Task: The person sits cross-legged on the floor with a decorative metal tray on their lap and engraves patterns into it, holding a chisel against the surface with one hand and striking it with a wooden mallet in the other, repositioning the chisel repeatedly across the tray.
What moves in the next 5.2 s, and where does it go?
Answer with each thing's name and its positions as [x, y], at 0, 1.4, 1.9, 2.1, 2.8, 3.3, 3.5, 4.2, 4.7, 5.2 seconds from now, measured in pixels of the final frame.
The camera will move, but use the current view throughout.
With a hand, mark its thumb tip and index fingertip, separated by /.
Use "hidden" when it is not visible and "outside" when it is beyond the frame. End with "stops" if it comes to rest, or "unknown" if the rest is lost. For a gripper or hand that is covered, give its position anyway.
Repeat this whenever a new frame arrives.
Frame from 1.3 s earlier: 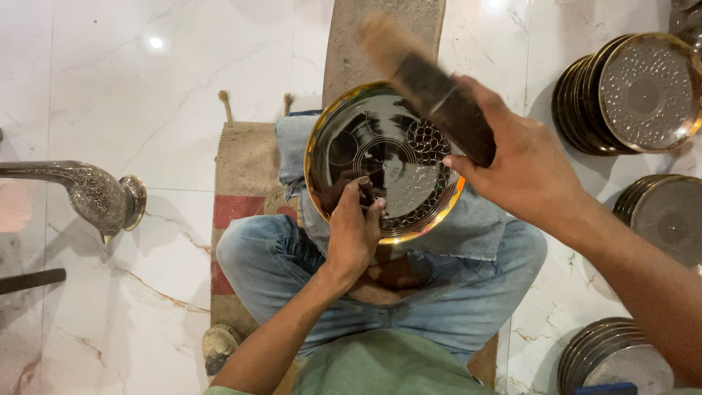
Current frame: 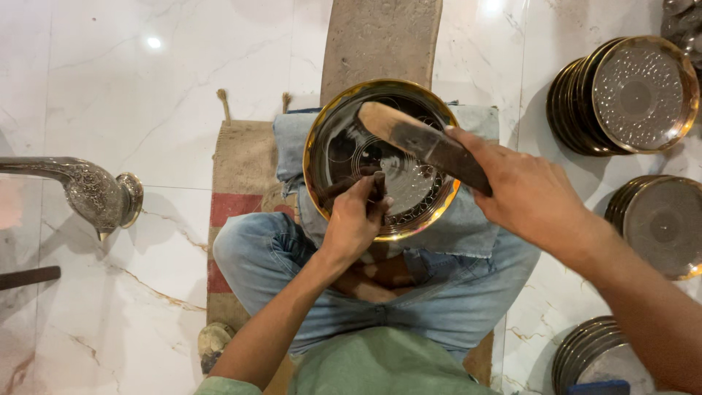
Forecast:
wooden mallet: [433, 148] [459, 152] [435, 156] [383, 113] [423, 145] [502, 239] [497, 254] [494, 167] [447, 172] [422, 175]
small metal chisel: [378, 185] [332, 192] [336, 197] [331, 199] [360, 187] [404, 213] [383, 171] [353, 195] [335, 216] [334, 213]
left hand: [389, 200]/[379, 186] [347, 196]/[331, 184] [356, 200]/[339, 191] [353, 202]/[337, 196] [369, 199]/[364, 184] [395, 228]/[411, 209] [390, 193]/[388, 164] [361, 198]/[353, 186] [355, 210]/[339, 208] [355, 208]/[341, 209]
right hand: [490, 193]/[452, 139] [430, 173]/[379, 112] [439, 179]/[397, 121] [411, 162]/[392, 86] [484, 180]/[431, 135] [467, 264]/[497, 223] [469, 277]/[512, 241] [461, 169]/[401, 132] [428, 188]/[348, 158] [413, 184]/[345, 148]

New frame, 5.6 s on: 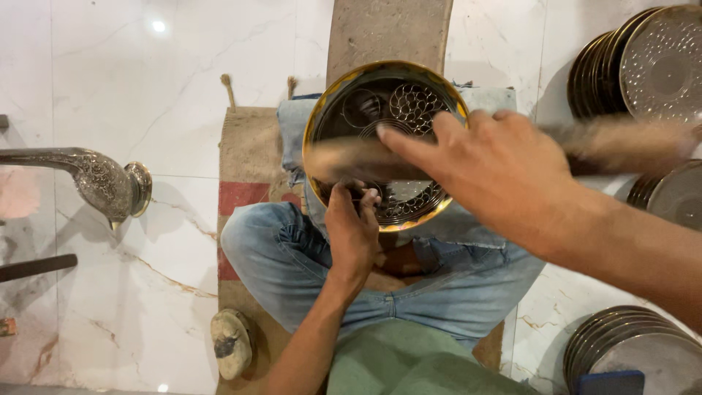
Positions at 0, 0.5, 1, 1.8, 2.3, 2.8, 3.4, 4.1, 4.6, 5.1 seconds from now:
wooden mallet: [499, 154] [445, 126] [510, 227] [514, 137] [413, 118] [490, 137] [497, 262] [520, 261] [500, 208] [499, 102]
small metal chisel: [358, 194] [381, 174] [418, 194] [366, 184] [369, 182] [399, 169] [437, 212] [440, 201] [398, 162] [365, 177]
left hand: [370, 191]/[361, 188] [386, 190]/[383, 183] [415, 214]/[432, 191] [389, 186]/[373, 171] [389, 183]/[373, 178] [404, 184]/[403, 163] [419, 222]/[449, 212] [419, 214]/[448, 201] [397, 177]/[412, 151] [385, 179]/[369, 172]
right hand: [454, 158]/[387, 114] [501, 171]/[459, 111] [487, 254]/[515, 208] [474, 184]/[537, 135] [460, 158]/[450, 79] [529, 195]/[506, 131] [476, 277]/[521, 259] [474, 269]/[517, 240] [504, 249]/[533, 195] [468, 174]/[546, 76]

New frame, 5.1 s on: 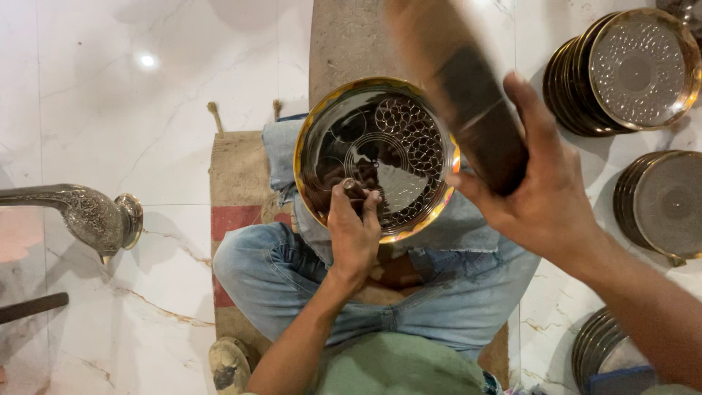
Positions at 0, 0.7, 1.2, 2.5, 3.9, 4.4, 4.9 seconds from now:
wooden mallet: [474, 110] [478, 148] [493, 257] [557, 150] [480, 224] [504, 226] [511, 143]
small metal chisel: [354, 192] [392, 180] [429, 194] [358, 188] [422, 184] [425, 191] [396, 172]
left hand: [375, 193]/[358, 187] [396, 195]/[401, 170] [411, 209]/[441, 190] [377, 190]/[363, 180] [408, 202]/[427, 181] [407, 206]/[436, 188] [387, 187]/[399, 165]
right hand: [453, 181]/[515, 83] [499, 196]/[502, 131] [469, 284]/[511, 248] [470, 189]/[528, 141] [483, 256]/[509, 210] [480, 246]/[533, 217] [498, 194]/[502, 132]

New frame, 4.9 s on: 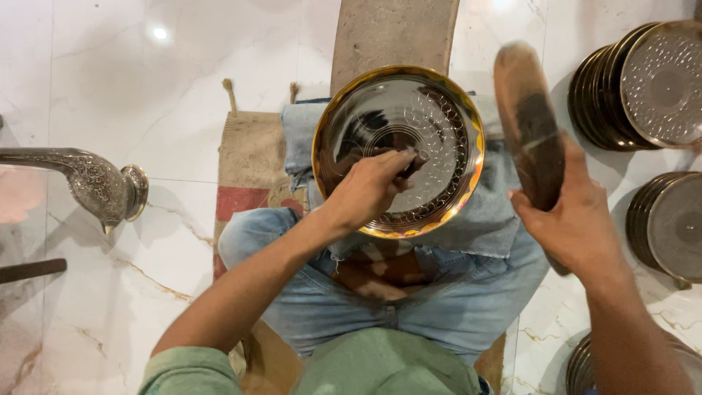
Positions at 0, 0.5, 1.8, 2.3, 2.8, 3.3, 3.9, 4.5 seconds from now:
wooden mallet: [535, 148] [539, 129] [521, 199] [528, 177] [588, 146] [512, 159] [499, 261] [497, 188]
small metal chisel: [411, 167] [364, 175] [415, 157] [420, 168] [391, 152] [411, 165] [442, 188] [425, 168]
left hand: [400, 182]/[415, 160] [384, 176]/[368, 169] [420, 175]/[425, 151] [409, 185]/[432, 160] [406, 169]/[402, 141] [416, 182]/[419, 153] [429, 204]/[462, 192] [418, 186]/[432, 163]
right hand: [515, 199]/[527, 135] [472, 173]/[543, 100] [496, 234]/[541, 185] [503, 219]/[529, 162] [506, 185]/[591, 139] [519, 200]/[569, 135] [477, 282]/[529, 255] [516, 221]/[537, 164]

